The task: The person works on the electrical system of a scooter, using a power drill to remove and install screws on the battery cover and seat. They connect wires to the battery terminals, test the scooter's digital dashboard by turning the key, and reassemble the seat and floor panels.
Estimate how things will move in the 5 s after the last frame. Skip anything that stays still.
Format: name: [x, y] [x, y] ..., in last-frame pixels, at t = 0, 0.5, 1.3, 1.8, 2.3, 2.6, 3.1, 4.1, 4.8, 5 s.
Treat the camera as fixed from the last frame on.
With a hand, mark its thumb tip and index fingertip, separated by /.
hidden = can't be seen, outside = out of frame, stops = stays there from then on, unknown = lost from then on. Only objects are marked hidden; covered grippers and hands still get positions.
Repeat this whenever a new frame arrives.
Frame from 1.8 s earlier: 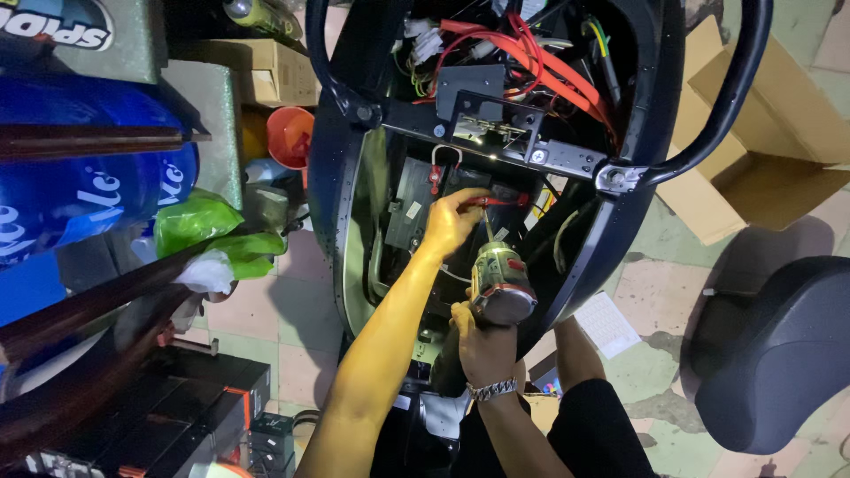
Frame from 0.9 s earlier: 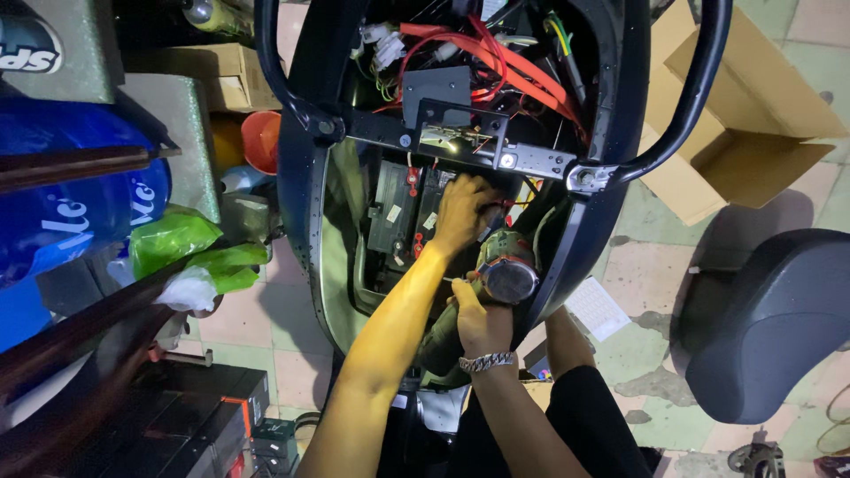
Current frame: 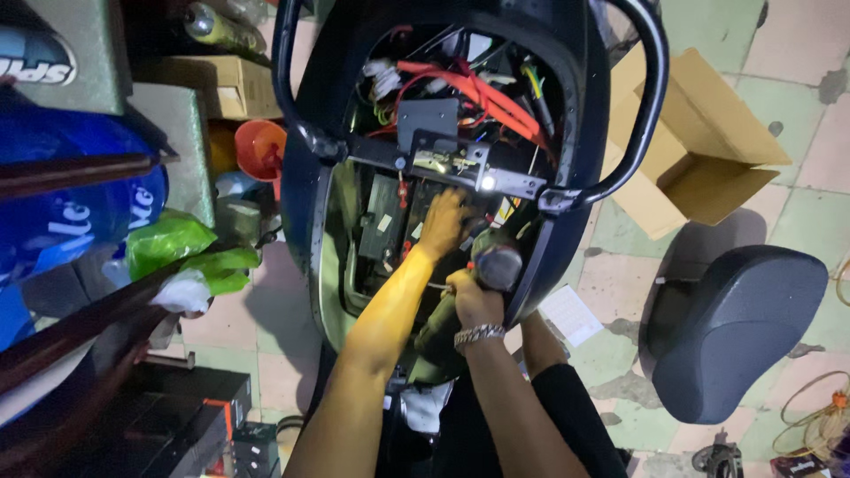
small gray and red cordless drill: [493, 267] [483, 295] [593, 280] [586, 264] [580, 250] [580, 250] hidden hidden hidden hidden
black cross-shaped metal battery bracket: hidden hidden hidden hidden [387, 377] [382, 362] [381, 373] [403, 370] [408, 235] [405, 231]
left hand: [481, 223]/[480, 212] [430, 250]/[425, 240] [587, 335]/[579, 325] [591, 299]/[583, 291] [451, 377]/[442, 383] [422, 360]/[406, 384] [406, 374]/[408, 388] [442, 375]/[457, 366] [417, 213]/[402, 250] [401, 208]/[402, 254]
right hand: [450, 276]/[450, 280] [439, 321]/[449, 310] [608, 303]/[621, 274] [569, 231]/[572, 222] [553, 331]/[546, 324] [463, 385]/[463, 379] [381, 357]/[386, 358] [471, 325]/[464, 308] [482, 285]/[489, 277] [496, 262]/[495, 245]

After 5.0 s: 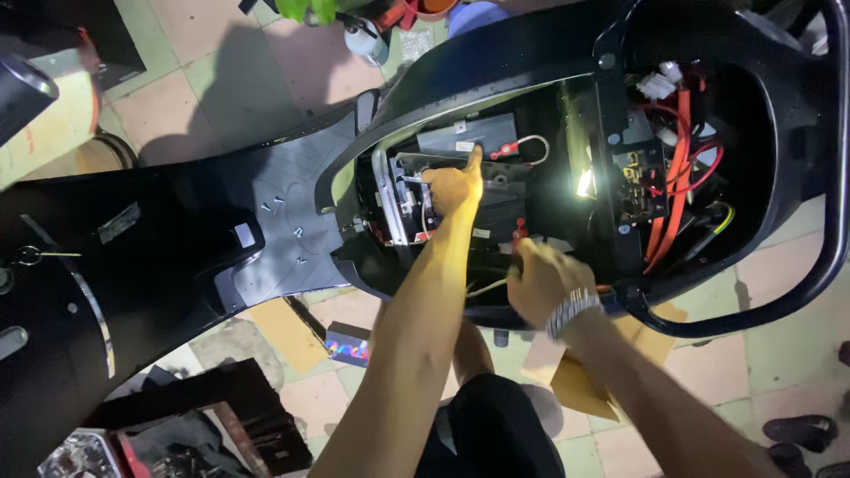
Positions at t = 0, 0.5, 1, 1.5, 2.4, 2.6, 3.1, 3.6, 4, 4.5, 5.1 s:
left hand: [482, 151]/[429, 176] [468, 207]/[471, 188] [457, 199]/[458, 175] [473, 203]/[449, 180] [299, 239]/[283, 228] [314, 229]/[310, 222] [267, 449]/[277, 436] outside outside outside outside
right hand: [514, 270]/[523, 260] [484, 195]/[483, 182] [477, 191]/[486, 184] [477, 193]/[494, 177] [283, 306]/[277, 294] [314, 311]/[311, 300] [373, 401]/[369, 391] outside outside outside outside

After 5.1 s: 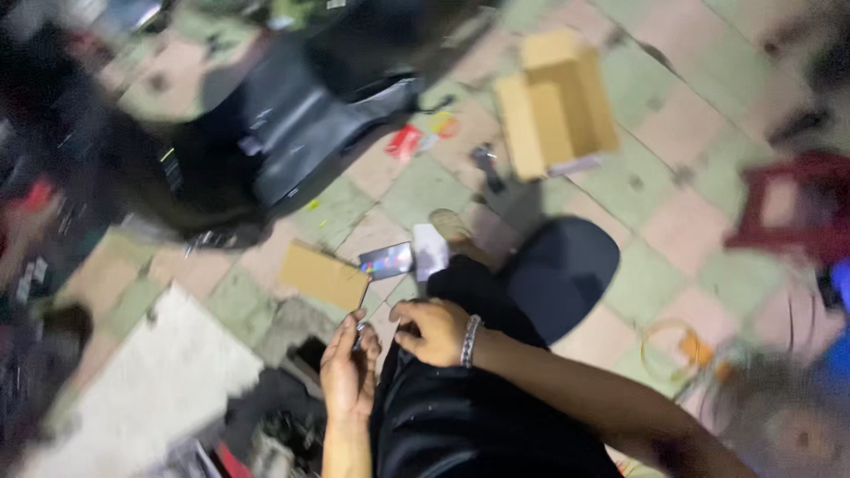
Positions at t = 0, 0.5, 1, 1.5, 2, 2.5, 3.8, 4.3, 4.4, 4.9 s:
white printed paper sheet: [429, 251] [429, 251] [429, 251] [462, 244] [634, 202] outside outside hidden hidden hidden
left hand: [349, 321]/[362, 313] [402, 315]/[412, 317] [429, 281]/[435, 284] [420, 281]/[423, 284] [597, 201]/[584, 206] [796, 123]/[781, 134] [794, 41]/[778, 46] outside outside outside
right hand: [398, 339]/[395, 322] [453, 377]/[453, 362] [450, 267]/[455, 266] [453, 256]/[457, 256] [629, 219]/[622, 226] [832, 225]/[826, 225] outside/[830, 29] outside outside outside

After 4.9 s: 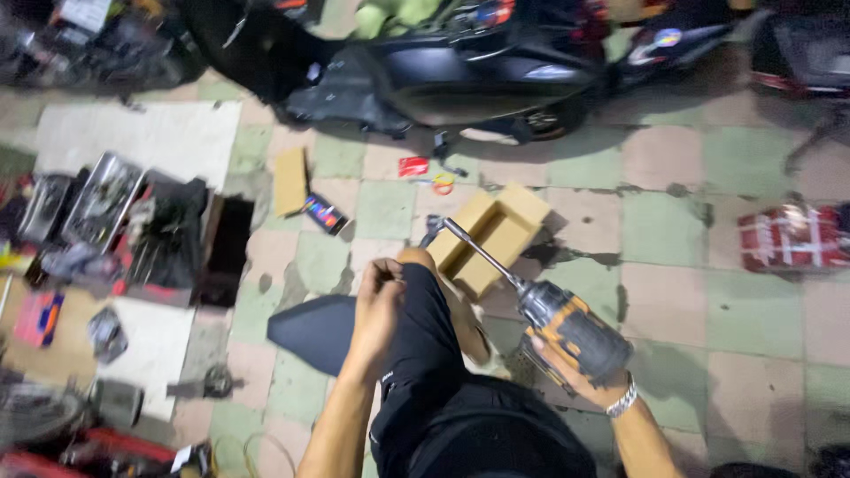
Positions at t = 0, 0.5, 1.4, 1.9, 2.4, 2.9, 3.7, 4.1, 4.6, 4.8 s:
orange and black impact driver: [571, 332] [352, 199] outside outside outside outside outside outside outside outside
small silver bolt: hidden hidden [334, 20] outside [441, 57] hidden hidden hidden hidden hidden
left hand: [405, 280]/[402, 271] [317, 199]/[324, 206] [327, 18]/[335, 25] outside/[388, 2] [438, 58]/[443, 59] [441, 62]/[443, 64] [405, 54]/[409, 59] [400, 52]/[405, 55] [396, 35]/[390, 50] [410, 25]/[406, 40]
right hand: [538, 344]/[544, 314] [397, 249]/[383, 215] [359, 66]/[365, 49] [387, 21]/[400, 18] [417, 28]/[417, 29] [419, 33]/[422, 35] [422, 29]/[421, 30] [419, 25]/[417, 26] [411, 28]/[412, 34] [387, 32]/[392, 34]

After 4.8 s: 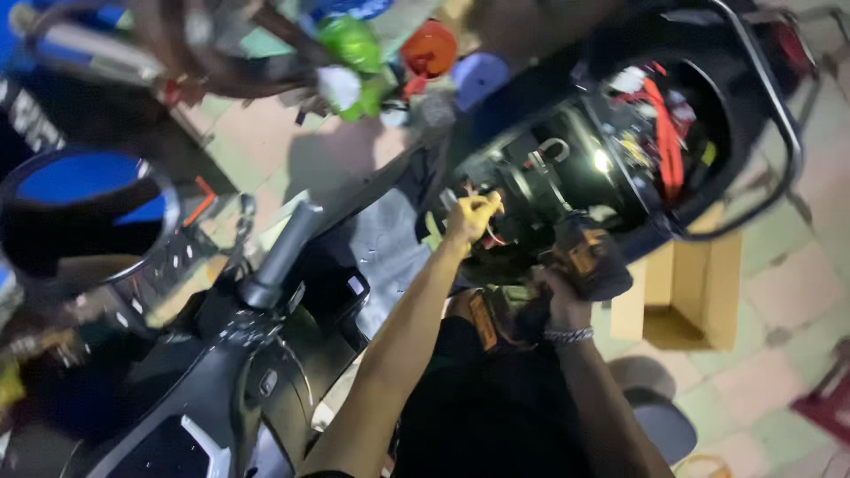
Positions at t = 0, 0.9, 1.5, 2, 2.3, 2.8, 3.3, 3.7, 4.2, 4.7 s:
orange and black impact driver: [564, 276] [589, 381] [510, 302] [491, 269] [493, 263] [520, 252] [528, 249] [517, 255] stops
small silver bolt: hidden [550, 223] [549, 191] [521, 232] [520, 233] hidden hidden hidden hidden hidden
left hand: [495, 200]/[495, 214] [559, 213]/[555, 225] [552, 183]/[550, 197] [523, 230]/[525, 234] [520, 232]/[523, 234] [556, 217]/[547, 220] [590, 230]/[563, 231] [571, 238]/[552, 233] stops
right hand: [539, 270]/[544, 265] [579, 385]/[595, 349] [491, 306]/[519, 285] [473, 255]/[487, 265] [479, 251]/[490, 258] [500, 237]/[501, 247] [491, 237]/[489, 246] [487, 247]/[483, 257] [486, 233]/[479, 243] [486, 237]/[483, 248]

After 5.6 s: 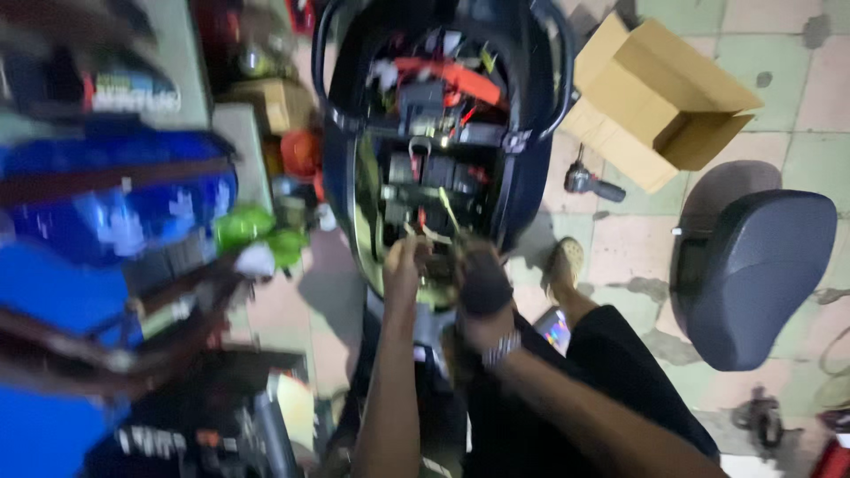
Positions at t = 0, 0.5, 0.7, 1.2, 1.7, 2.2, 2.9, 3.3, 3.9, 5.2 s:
orange and black impact driver: [479, 285] [444, 224] [433, 222] [409, 206] [426, 244] [428, 244] [400, 218] [403, 218] [405, 239] [655, 233]
left hand: [411, 240]/[432, 247] [407, 257]/[425, 253] [396, 263]/[413, 258] [355, 268]/[367, 260] [367, 260]/[391, 248] [389, 255]/[396, 240] [371, 240]/[379, 227] [371, 244]/[382, 231] [381, 293]/[393, 282] [625, 259]/[629, 261]
right hand: [457, 289]/[470, 261] [419, 234]/[422, 239] [411, 230]/[416, 235] [405, 219]/[417, 209] [424, 248]/[423, 234] [423, 242]/[423, 233] [405, 231]/[414, 204] [410, 227]/[415, 202] [415, 238]/[415, 227] [650, 235]/[665, 230]

